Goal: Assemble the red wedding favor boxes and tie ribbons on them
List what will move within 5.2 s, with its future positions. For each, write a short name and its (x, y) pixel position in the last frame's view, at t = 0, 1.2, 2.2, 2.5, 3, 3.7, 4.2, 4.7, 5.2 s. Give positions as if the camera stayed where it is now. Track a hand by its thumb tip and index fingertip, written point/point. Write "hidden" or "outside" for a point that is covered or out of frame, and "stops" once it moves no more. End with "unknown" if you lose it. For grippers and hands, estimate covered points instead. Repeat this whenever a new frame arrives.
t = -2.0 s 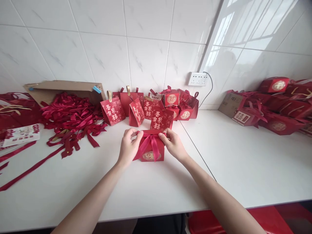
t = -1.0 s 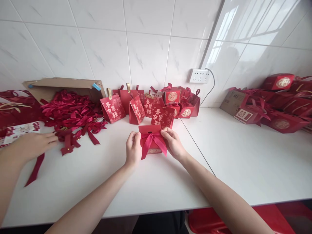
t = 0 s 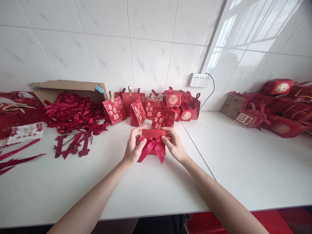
red favor box with ribbon bow: (153, 142) (161, 133) (187, 121) (195, 117) (183, 124) (184, 127) stops
red favor box with gold characters and loop: (137, 113) (137, 113) (137, 113) (137, 113) (137, 113) (152, 135) (159, 148) (157, 150) (157, 150)
left hand: (146, 137)/(145, 126) (144, 137)/(148, 129) (134, 129)/(142, 128) (138, 131)/(141, 131) (141, 121)/(130, 117) (139, 122)/(138, 121) (151, 135)/(151, 139) (153, 136)/(150, 135) (154, 136)/(159, 129)
right hand: (162, 135)/(161, 130) (171, 127)/(156, 131) unknown

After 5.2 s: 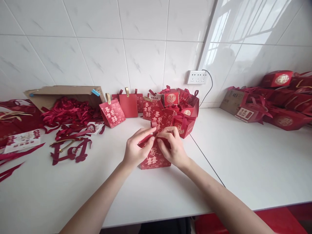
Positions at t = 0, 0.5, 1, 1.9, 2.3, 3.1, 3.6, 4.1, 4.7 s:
red favor box with gold characters and loop: (155, 152) (156, 153) (153, 157) (155, 158) (152, 156) (152, 158) (152, 157) (154, 154) (154, 154)
right hand: (160, 139)/(157, 137) (161, 139)/(159, 139) (160, 145)/(159, 142) (159, 144)/(158, 142) (161, 140)/(157, 140) (159, 145)/(160, 142) (160, 141)/(159, 141) (161, 139)/(158, 139) (161, 138)/(158, 138)

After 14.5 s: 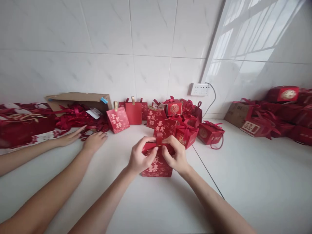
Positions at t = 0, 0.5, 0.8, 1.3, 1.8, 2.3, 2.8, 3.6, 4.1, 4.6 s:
red favor box with gold characters and loop: (156, 161) (163, 165) (164, 167) (163, 166) (163, 165) (161, 165) (156, 164) stops
left hand: (156, 147)/(155, 141) (155, 149)/(156, 149) (155, 152)/(155, 151) (155, 152)/(155, 151) (155, 152)/(155, 150) (155, 150)/(155, 150) (156, 148)/(160, 145) stops

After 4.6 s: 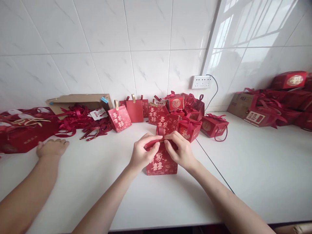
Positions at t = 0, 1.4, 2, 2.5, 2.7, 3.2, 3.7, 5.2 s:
left hand: (159, 142)/(163, 139) (158, 142)/(162, 139) (160, 142)/(160, 134) (161, 143)/(155, 138) (160, 143)/(162, 142) stops

